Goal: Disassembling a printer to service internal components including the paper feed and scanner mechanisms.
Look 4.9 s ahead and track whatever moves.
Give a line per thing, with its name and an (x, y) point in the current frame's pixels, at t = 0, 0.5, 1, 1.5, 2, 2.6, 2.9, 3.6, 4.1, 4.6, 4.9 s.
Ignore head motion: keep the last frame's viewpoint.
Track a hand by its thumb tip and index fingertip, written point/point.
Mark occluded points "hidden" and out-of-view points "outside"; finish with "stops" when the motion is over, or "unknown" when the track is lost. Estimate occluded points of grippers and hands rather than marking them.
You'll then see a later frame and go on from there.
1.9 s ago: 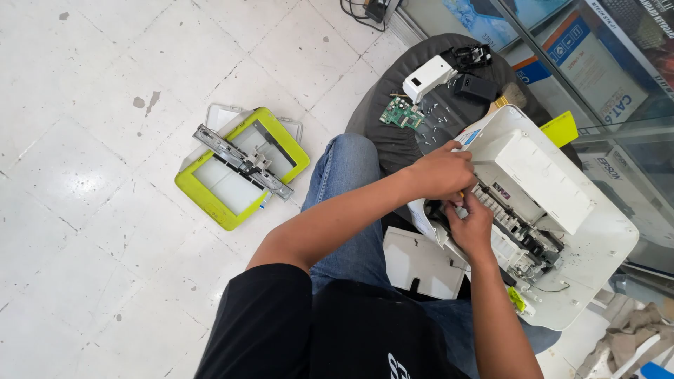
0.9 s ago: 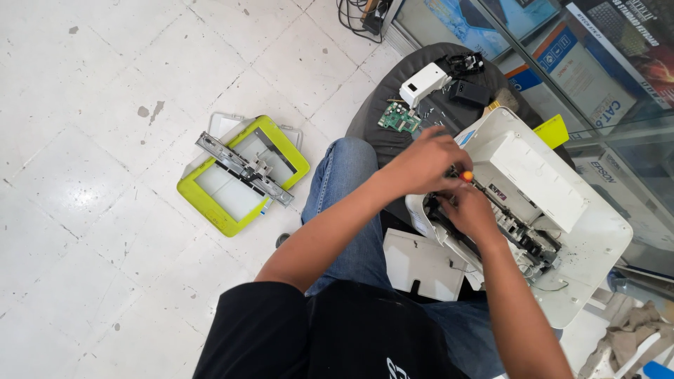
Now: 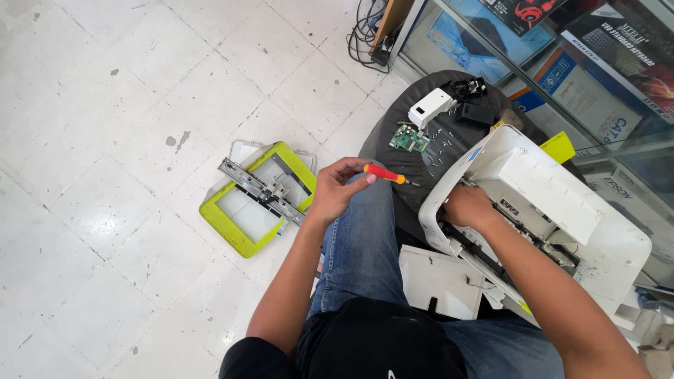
red and yellow screwdriver: (385, 174) (381, 178) (385, 191) (380, 188) (436, 186) (502, 214) (500, 213) (492, 218) (508, 216) (520, 222) (548, 244)
white printer body: (532, 230) (531, 231) (531, 231) (531, 231) (531, 231) (537, 236) (534, 236) (528, 235) (530, 237) (529, 238) (523, 242)
left hand: (379, 180)/(372, 161) (372, 177)/(369, 165) (378, 178)/(383, 173) (375, 175)/(381, 168) (435, 180)/(435, 162) (496, 179)/(513, 171) (468, 161)/(478, 148) (472, 157)/(476, 147) (470, 161)/(475, 151) (474, 195)/(476, 184) (472, 217)/(477, 207)
right hand: (444, 208)/(454, 211) (449, 214)/(461, 211) (444, 149)/(450, 145) (439, 148)/(435, 146) (473, 209)/(473, 196) (485, 215)/(492, 207) (484, 209)/(486, 205) (480, 216)/(489, 212) (494, 211)/(505, 210) (505, 217)/(517, 218) (533, 235)/(546, 237)

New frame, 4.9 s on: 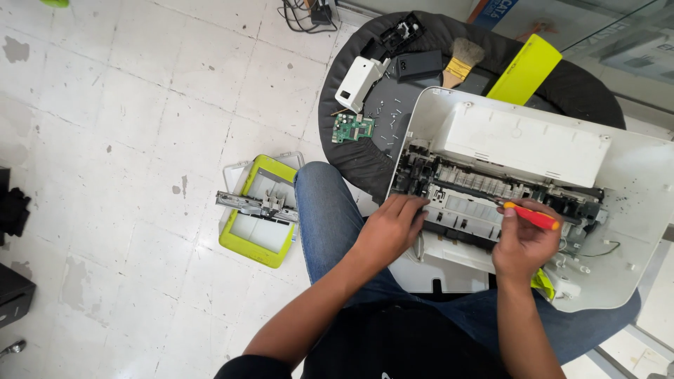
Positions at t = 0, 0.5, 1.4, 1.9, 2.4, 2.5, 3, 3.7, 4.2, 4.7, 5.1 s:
red and yellow screwdriver: (531, 216) (579, 290) (666, 313) (589, 247) (433, 180) (430, 182) (434, 183) (427, 214) (432, 214) (426, 222) (431, 236)
white printer body: (523, 197) (515, 186) (508, 185) (528, 203) (526, 196) stops
left hand: (424, 214)/(426, 201) (416, 197)/(421, 162) (433, 209)/(419, 186) (389, 193)/(383, 171) (373, 201)/(369, 186) (355, 196)/(352, 183) (353, 195)/(352, 182) (386, 229)/(381, 200) (386, 227)/(379, 197) stops
right hand: (511, 208)/(527, 207) (561, 272)/(580, 278) (642, 302)/(657, 302) (560, 237)/(566, 235) (425, 192)/(434, 181) (428, 195)/(435, 182) (433, 192)/(437, 187) (414, 235)/(421, 213) (426, 226)/(431, 213) (420, 235)/(424, 223) (425, 244)/(424, 228)

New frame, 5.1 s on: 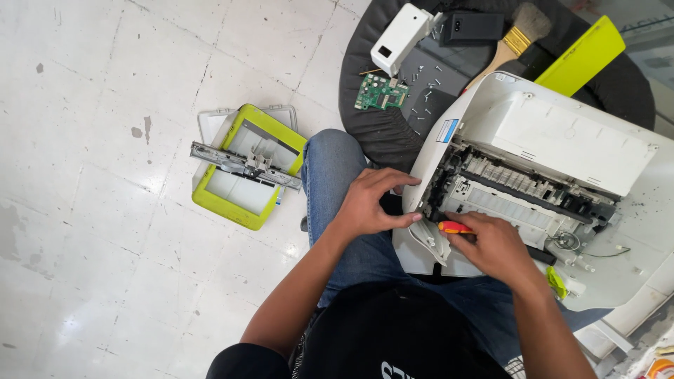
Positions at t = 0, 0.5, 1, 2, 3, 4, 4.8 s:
red and yellow screwdriver: (454, 227) (483, 235) (524, 247) (502, 241) (504, 246) (536, 213) (461, 179)
right hand: (448, 236)/(446, 218) (470, 229)/(469, 220) (509, 237)/(505, 228) (497, 223)/(494, 231) (498, 227)/(498, 231) (548, 208)/(515, 193) (445, 180)/(457, 168)

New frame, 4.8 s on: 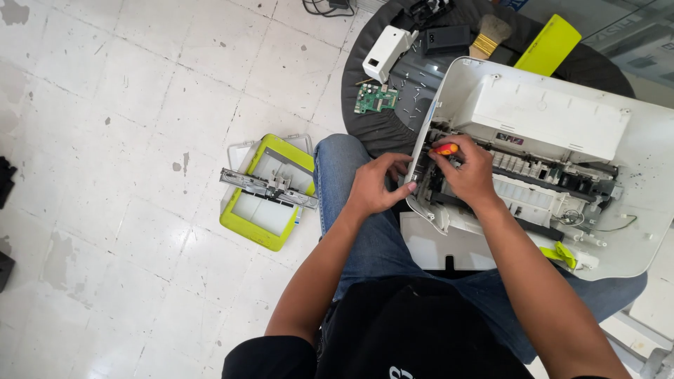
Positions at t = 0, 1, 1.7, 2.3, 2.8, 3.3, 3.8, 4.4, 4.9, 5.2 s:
red and yellow screwdriver: (447, 149) (437, 161) (425, 157) (430, 156) (434, 159) (432, 157) (432, 160) (448, 171) (474, 181) (468, 195)
white printer body: (542, 168) (544, 174) (543, 174) (545, 176) (544, 175) (543, 175) (543, 175) (542, 173) (553, 170) (556, 168)
right hand: (433, 152)/(441, 139) (429, 161)/(429, 151) (427, 165)/(434, 151) (433, 159)/(443, 143) (430, 163)/(450, 153) (434, 162)/(446, 145) (435, 163)/(442, 155) (445, 178)/(448, 166) (468, 181)/(469, 174) (458, 194)/(462, 188)

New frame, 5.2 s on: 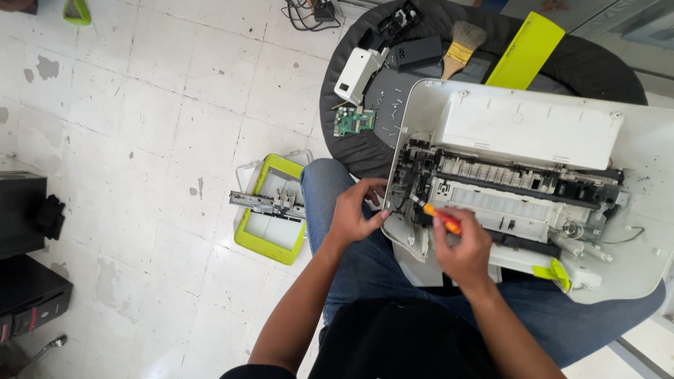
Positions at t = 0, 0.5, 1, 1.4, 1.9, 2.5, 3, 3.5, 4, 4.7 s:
red and yellow screwdriver: (443, 219) (434, 217) (431, 215) (431, 216) (432, 217) (443, 214) (463, 176) (438, 160) (431, 160) (426, 164)
white printer body: (529, 189) (525, 183) (520, 177) (516, 177) (515, 178) (519, 180) (510, 178) (490, 181) stops
right hand: (433, 218)/(437, 212) (432, 222)/(435, 207) (425, 218)/(427, 205) (419, 215)/(427, 208) (417, 214)/(424, 211) (433, 213)/(439, 202) (453, 168)/(462, 169) (432, 162)/(445, 151) (424, 162)/(434, 149) (422, 166)/(427, 151)

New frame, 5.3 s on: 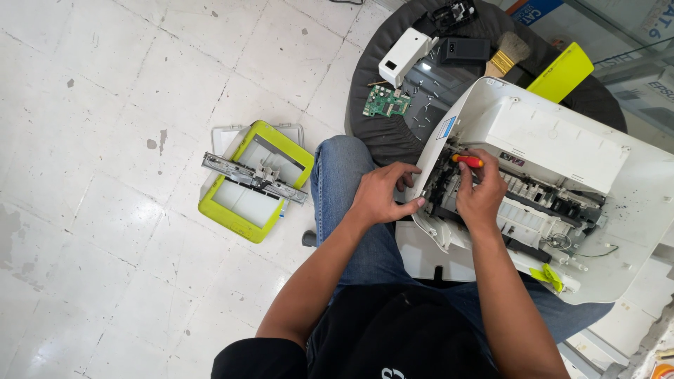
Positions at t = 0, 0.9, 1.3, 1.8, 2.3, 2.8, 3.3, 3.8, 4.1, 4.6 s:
white printer body: (541, 192) (547, 190) (554, 197) (553, 200) (555, 206) (561, 213) (559, 215) (558, 212) (556, 213) (559, 220)
left hand: (424, 202)/(420, 171) (425, 203)/(419, 174) (425, 204)/(419, 175) (424, 203)/(419, 175) (425, 204)/(419, 177) (426, 205)/(422, 178) (425, 206)/(421, 178) (424, 207)/(420, 179) (424, 206)/(421, 180) (439, 177)/(434, 152)
right hand: (466, 162)/(473, 150) (460, 157)/(469, 157) (466, 166)/(471, 154) (453, 165)/(461, 146) (456, 168)/(476, 146) (456, 163)/(469, 143) (460, 165)/(466, 148) (458, 168)/(457, 152) (461, 164)/(465, 148) (460, 163)/(464, 150)

